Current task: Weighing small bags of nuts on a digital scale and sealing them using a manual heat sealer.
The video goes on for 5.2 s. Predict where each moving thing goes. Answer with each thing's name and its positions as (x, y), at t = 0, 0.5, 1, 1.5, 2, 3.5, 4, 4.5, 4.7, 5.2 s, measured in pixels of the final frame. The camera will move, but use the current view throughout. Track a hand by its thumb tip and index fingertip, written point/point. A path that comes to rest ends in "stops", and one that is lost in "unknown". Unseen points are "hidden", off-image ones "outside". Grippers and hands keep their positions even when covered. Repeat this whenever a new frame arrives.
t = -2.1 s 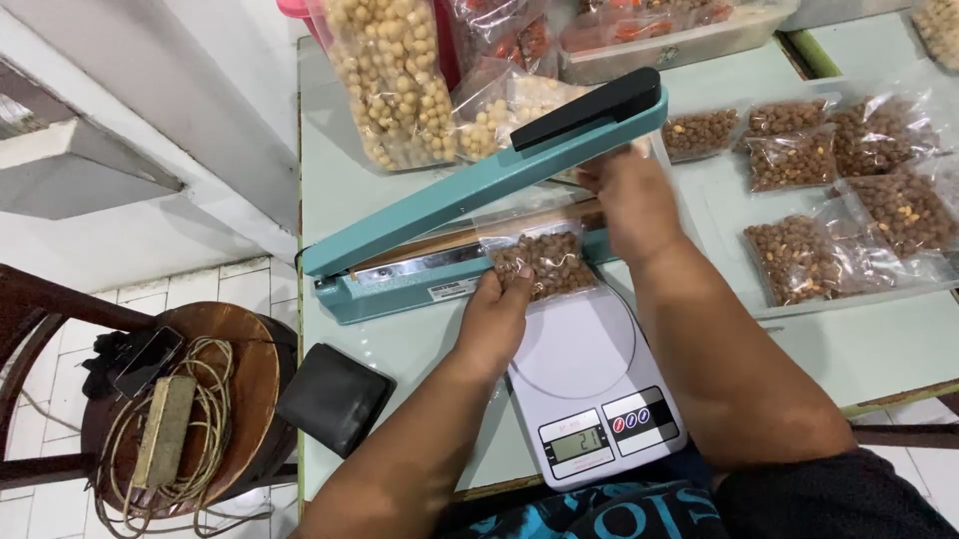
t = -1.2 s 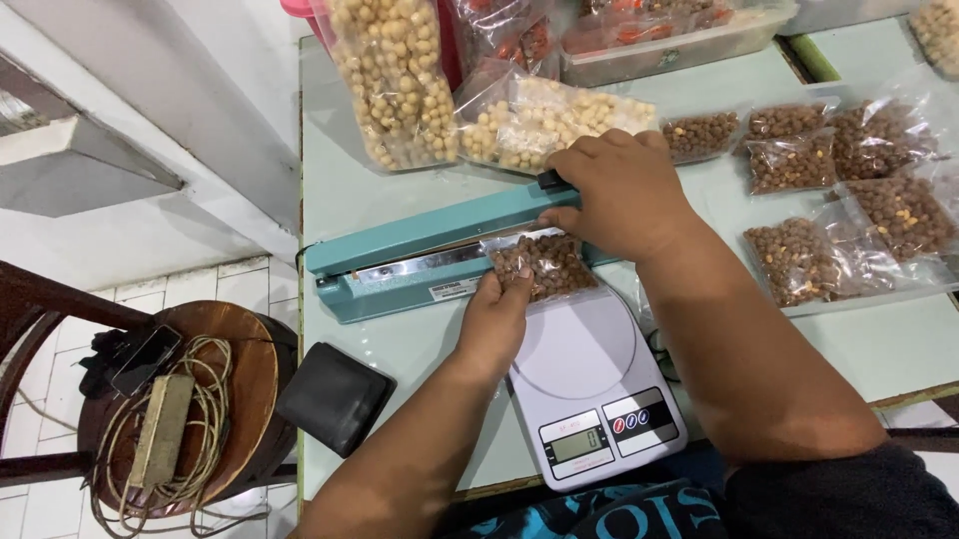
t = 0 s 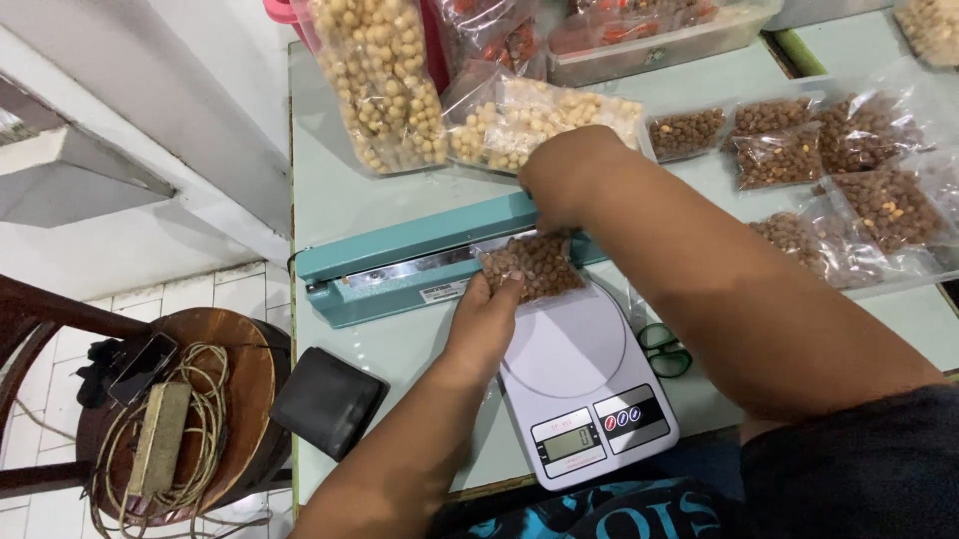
right hand: (540, 228)/(543, 201) (492, 181)/(528, 188) (505, 190)/(533, 183) (504, 196)/(540, 176) (498, 195)/(538, 170) (490, 195)/(539, 168) (507, 190)/(536, 172) (502, 181)/(532, 180) stops

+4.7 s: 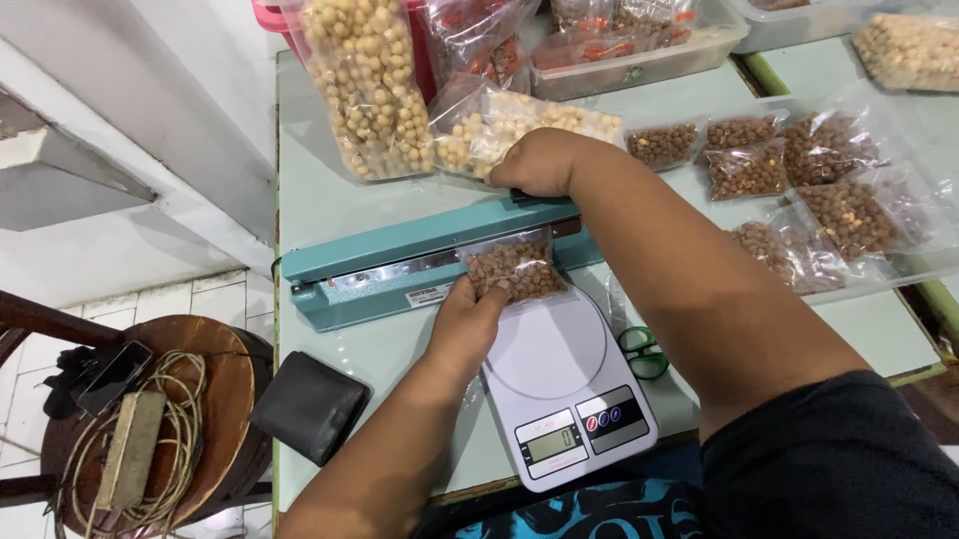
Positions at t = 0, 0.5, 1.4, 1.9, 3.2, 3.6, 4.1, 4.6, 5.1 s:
right hand: (484, 190)/(515, 187) (485, 186)/(510, 188) (489, 184)/(511, 186) (489, 182)/(511, 186) (490, 178)/(510, 181) (492, 177)/(511, 177) (492, 177)/(511, 183) (506, 167)/(532, 192) (490, 212)/(525, 201)

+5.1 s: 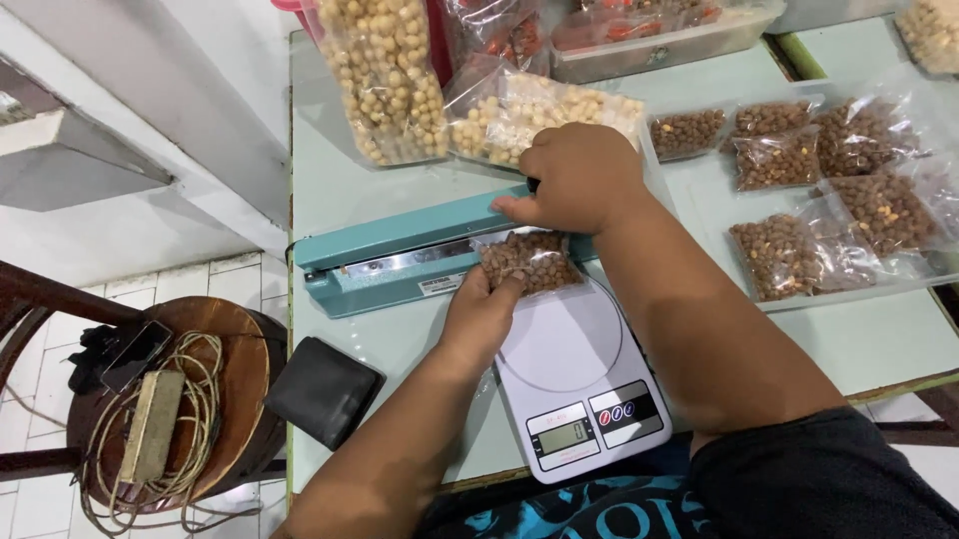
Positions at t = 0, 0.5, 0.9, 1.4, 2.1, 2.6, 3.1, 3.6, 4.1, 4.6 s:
teal heat sealer: (458, 243) (462, 237) (462, 210) (479, 190) stops
small bag of brown nuts: (527, 259) (525, 261) (526, 260) (521, 255) (528, 254) (526, 253) (528, 252) (528, 252) (531, 279) (526, 277)
left hand: (514, 277)/(516, 273) (514, 274)/(515, 277) (513, 271)/(512, 262) (524, 274)/(514, 272) (513, 272)/(510, 268) (515, 273)/(513, 266) (517, 275)/(514, 267) (515, 276)/(514, 267) (495, 264)/(508, 266) (486, 258)/(507, 266)
right hand: (507, 201)/(542, 189) (507, 183)/(544, 180) (509, 160)/(513, 131) (540, 221)/(548, 203) (544, 203)/(566, 185) (556, 200)/(558, 200) (559, 194)/(556, 199) (560, 189)/(553, 202) (541, 240)/(537, 245) (530, 248)/(533, 248)

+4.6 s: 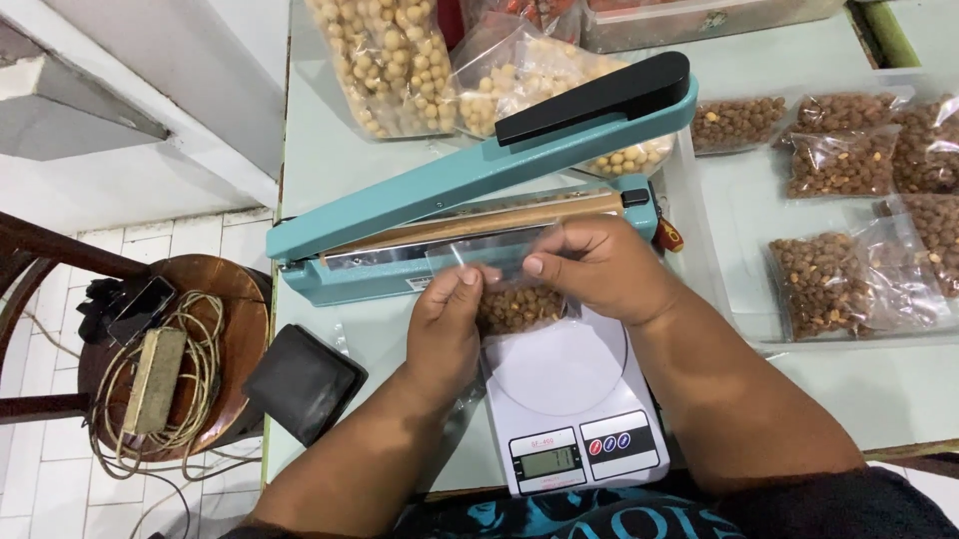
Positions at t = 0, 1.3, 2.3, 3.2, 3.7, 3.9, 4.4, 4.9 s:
small bag of brown nuts: (517, 296) (516, 304) (529, 320) (511, 302) (499, 306) (506, 309) (507, 285) (541, 298)
left hand: (474, 271)/(499, 278) (457, 292)/(464, 263) (497, 327)/(477, 270) (466, 284)/(448, 267) (485, 281)/(458, 256) (481, 279)/(469, 261) (521, 306)/(504, 278) (503, 288)/(509, 277)
right hand: (523, 265)/(528, 265) (540, 274)/(536, 274) (539, 277)/(532, 287) (546, 276)/(567, 237) (505, 315)/(508, 283) (510, 307)/(526, 290) (523, 269)/(526, 277) (572, 225)/(536, 225)

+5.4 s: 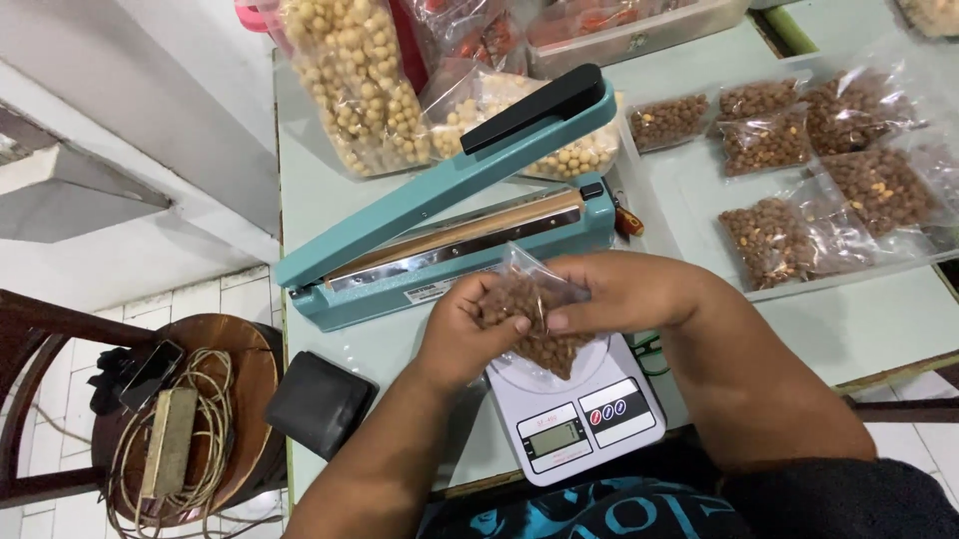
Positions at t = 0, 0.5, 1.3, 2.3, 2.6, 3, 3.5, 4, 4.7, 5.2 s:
small bag of brown nuts: (536, 314) (729, 215) (748, 247) (709, 244) stops
small bag of brown nuts: (668, 120) (668, 120) (668, 120) (664, 120) (666, 125) (660, 141) (671, 131) (626, 194) (504, 274) (499, 261)
left hand: (527, 322)/(513, 290) (518, 300)/(520, 290) (518, 300)/(519, 289) (529, 312)/(530, 301) (529, 315)/(530, 301) (529, 319)/(531, 305) (535, 323)/(533, 302) (533, 311)/(519, 276) (512, 281)/(500, 293) (490, 269)/(499, 294)
right hand: (540, 322)/(522, 316) (738, 218)/(739, 199) (783, 227)/(834, 197) (680, 128)/(682, 77) (673, 134)/(682, 89) (669, 163)/(660, 126) (695, 106)/(683, 106) (665, 151)/(650, 164) (494, 234)/(496, 237) (469, 221)/(477, 214)

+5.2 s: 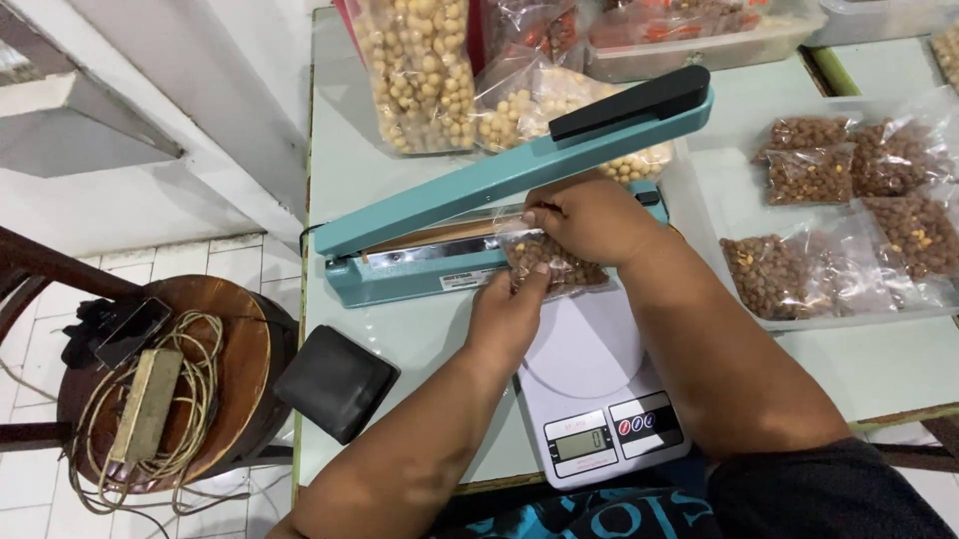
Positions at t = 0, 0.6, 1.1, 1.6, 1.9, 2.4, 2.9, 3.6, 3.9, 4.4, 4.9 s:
teal heat sealer: (506, 187) (506, 187) (506, 187) (501, 198) (493, 219) (492, 228) (493, 217) (491, 236) (489, 238) (482, 239) (480, 239)
left hand: (544, 265)/(544, 292) (534, 256)/(542, 280) (529, 262)/(539, 271) (532, 254)/(538, 266) (533, 255)/(495, 268) (532, 254)/(504, 265) (529, 256)/(499, 268) (535, 256)/(528, 274) (533, 260)/(501, 277) (540, 249)/(517, 271) (523, 243)/(519, 262)
right hand: (526, 213)/(530, 207) (533, 187)/(545, 178) (479, 236)/(482, 227) (570, 176)/(585, 99) (573, 206)/(596, 143) (575, 212)/(601, 172) (575, 200)/(605, 162) (565, 209)/(593, 192) (551, 137)/(581, 173) (551, 183)/(585, 172) (561, 184)/(577, 177)

